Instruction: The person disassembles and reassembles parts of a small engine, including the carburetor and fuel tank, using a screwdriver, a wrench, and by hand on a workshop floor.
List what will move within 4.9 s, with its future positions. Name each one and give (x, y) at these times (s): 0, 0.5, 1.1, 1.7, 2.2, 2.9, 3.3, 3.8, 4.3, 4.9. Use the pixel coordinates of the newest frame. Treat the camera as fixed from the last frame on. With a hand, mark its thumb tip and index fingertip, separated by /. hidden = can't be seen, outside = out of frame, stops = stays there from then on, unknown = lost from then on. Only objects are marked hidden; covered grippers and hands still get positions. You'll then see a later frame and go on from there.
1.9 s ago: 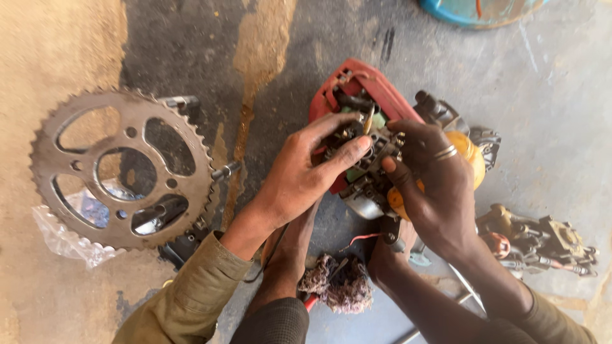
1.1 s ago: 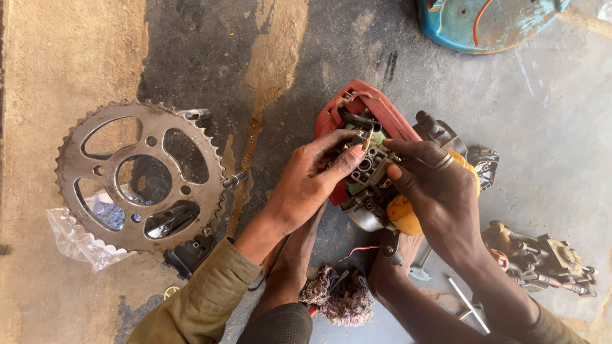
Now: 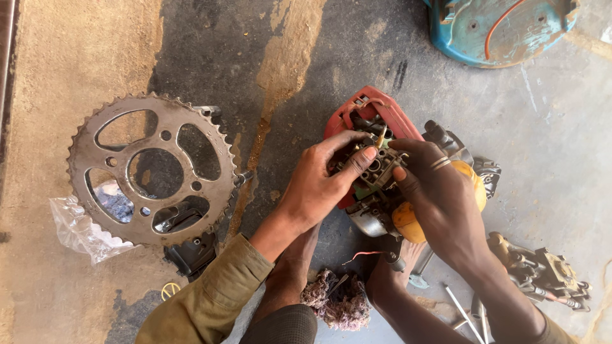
left hand: (373, 154)/(377, 142) (368, 153)/(372, 147) (361, 158)/(363, 145) (372, 153)/(366, 137) (373, 159)/(359, 142) (370, 158)/(364, 153) (370, 160)/(359, 155) (375, 161)/(363, 157) (375, 159)/(366, 156) (367, 156)/(352, 145)
right hand: (398, 174)/(394, 149) (388, 205)/(377, 182) (369, 199)/(361, 179) (378, 204)/(372, 184) (405, 168)/(369, 162) (394, 165)/(367, 161) (388, 182)/(371, 169) (399, 175)/(380, 169) (381, 195)/(374, 173) (392, 203)/(410, 159)

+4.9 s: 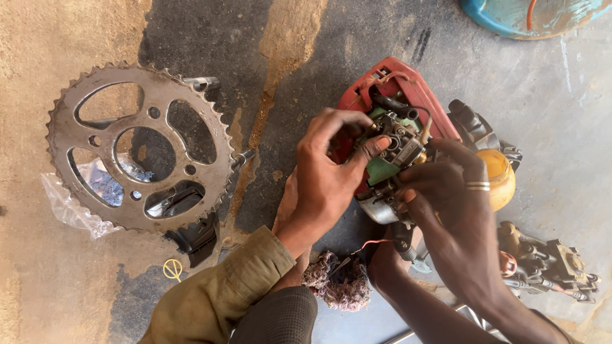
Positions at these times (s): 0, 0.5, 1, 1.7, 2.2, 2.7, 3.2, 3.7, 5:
small engine with red cover and yellow tank: (417, 147) (407, 157) (409, 157) (447, 147) (447, 152) (445, 145) (445, 138) (449, 139) (461, 174)
metal carburetor: (397, 142) (393, 144) (398, 142) (453, 118) (459, 121) (456, 115) (449, 105) (444, 102) (467, 184)
bent black rubber hose: (391, 103) (391, 103) (391, 103) hidden hidden hidden hidden hidden (493, 141)
left hand: (386, 144)/(369, 129) (381, 172)/(382, 149) (381, 167)/(388, 142) (441, 111)/(453, 91) (429, 109)/(452, 85) (445, 103)/(460, 77) (433, 85)/(444, 79) (442, 141)/(459, 70) (468, 206)/(506, 137)
right hand: (410, 198)/(436, 150) (415, 146)/(416, 131) (439, 151)/(425, 122) (484, 105)/(495, 102) (490, 113)/(494, 105) (482, 97)/(493, 86) (490, 89)/(495, 74) (493, 111)/(503, 64) (492, 177)/(498, 149)

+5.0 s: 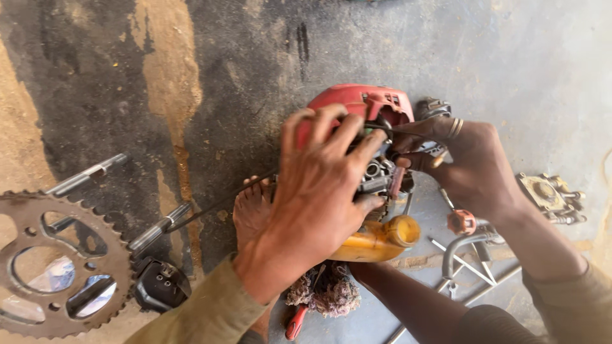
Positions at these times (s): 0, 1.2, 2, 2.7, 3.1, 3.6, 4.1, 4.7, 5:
small engine with red cover and yellow tank: (361, 170) (372, 216) (379, 237) (377, 247) (377, 246) (378, 243) (382, 244) (404, 236) (410, 232)
metal carburetor: (376, 175) (404, 268) (384, 320) (384, 320) (384, 320) (384, 320) (384, 320) (400, 304) (410, 291)
bent black rubber hose: (380, 128) (415, 250) hidden hidden hidden hidden hidden hidden (439, 277)
left hand: (377, 199)/(377, 127) (368, 306)/(390, 277) (373, 339)/(388, 326) (366, 324)/(392, 258) (368, 325)/(392, 259) (369, 320)/(397, 252) (365, 319)/(398, 253) (374, 312)/(408, 236) (373, 292)/(410, 214)
right hand: (397, 159)/(392, 131) (429, 278)/(428, 252) (437, 272)/(404, 233) (426, 266)/(403, 256) (425, 255)/(400, 250) (406, 244)/(390, 238) (403, 250)/(395, 246) (437, 271)/(458, 249) (455, 296)/(449, 271)

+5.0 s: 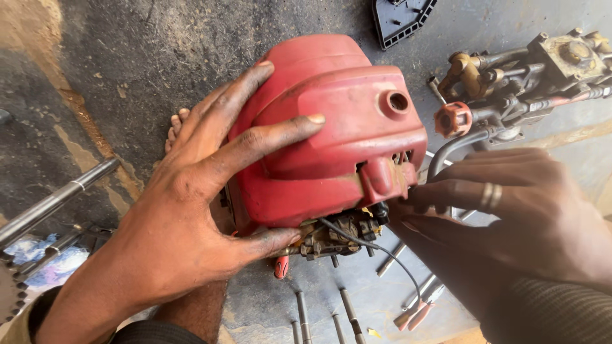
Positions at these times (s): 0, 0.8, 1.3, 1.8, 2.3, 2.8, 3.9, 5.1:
small engine with red cover and yellow tank: (325, 158) (322, 146) (314, 147) (308, 162) (291, 159) (306, 147) (306, 137) (294, 139)
metal carburetor: (339, 237) (334, 215) (327, 219) (324, 212) (313, 192) (323, 175) (328, 184) (322, 190)
bent black rubber hose: (381, 212) (393, 180) (386, 183) (375, 164) (360, 134) (362, 125) (371, 135) (365, 143)
left hand: (290, 245)/(309, 132) (291, 224)/(296, 100) (287, 227)/(291, 100) (273, 210)/(275, 84) (258, 188)/(250, 84) (253, 174)/(260, 67) (279, 188)/(278, 48) (277, 183)/(277, 66)
right hand: (405, 235)/(393, 203) (405, 217)/(408, 195) (404, 209)/(421, 190) (389, 194)/(364, 173) (391, 165)/(381, 160) (392, 149)/(381, 145) (378, 137)/(387, 149) (376, 167)/(380, 164)

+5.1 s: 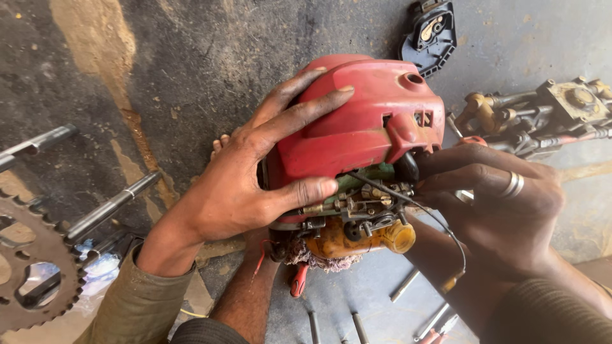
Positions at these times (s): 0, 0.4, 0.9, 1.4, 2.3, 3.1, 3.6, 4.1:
small engine with red cover and yellow tank: (352, 161) (350, 164) (349, 163) (349, 161) (362, 158) (367, 166) (363, 165) (363, 164)
metal carburetor: (370, 205) (364, 202) (364, 201) (361, 199) (373, 184) (374, 198) stops
bent black rubber hose: (407, 167) (410, 159) (410, 156) (408, 154) (427, 133) (425, 166) (426, 159) (428, 154)
left hand: (332, 197)/(345, 101) (332, 238)/(339, 92) (334, 231)/(342, 90) (337, 227)/(341, 87) (329, 192)/(357, 70) (337, 202)/(364, 87) (339, 198)/(363, 84) (342, 191)/(364, 79)
right hand: (415, 189)/(422, 186) (429, 188)/(427, 175) (424, 193)/(420, 170) (420, 183)/(419, 166) (439, 167)/(439, 145) (438, 195)/(433, 147) (436, 188)/(442, 154) (424, 172)/(430, 137)

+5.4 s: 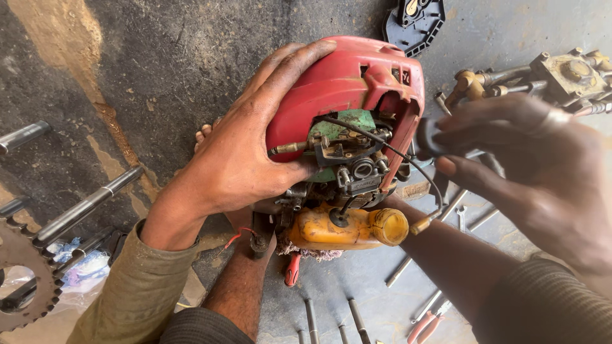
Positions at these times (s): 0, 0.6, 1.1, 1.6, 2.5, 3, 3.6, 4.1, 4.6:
bent black rubber hose: (427, 140) (398, 121) (398, 129) (397, 125) (407, 129) (404, 130) (409, 120) (396, 129) (418, 130)
left hand: (314, 165)/(330, 45) (316, 170)/(327, 49) (319, 168)/(329, 49) (317, 170)/(326, 48) (326, 171)/(329, 48) (317, 170)/(327, 48) (314, 170)/(327, 46) (330, 175)/(328, 46) (325, 169)/(327, 50)
right hand: (454, 171)/(457, 141) (416, 145)/(413, 117) (422, 145)/(420, 120) (427, 140)/(421, 116) (417, 165)/(407, 128) (416, 167)/(413, 114) (421, 151)/(418, 116) (409, 148)/(405, 108) (424, 137)/(431, 114)

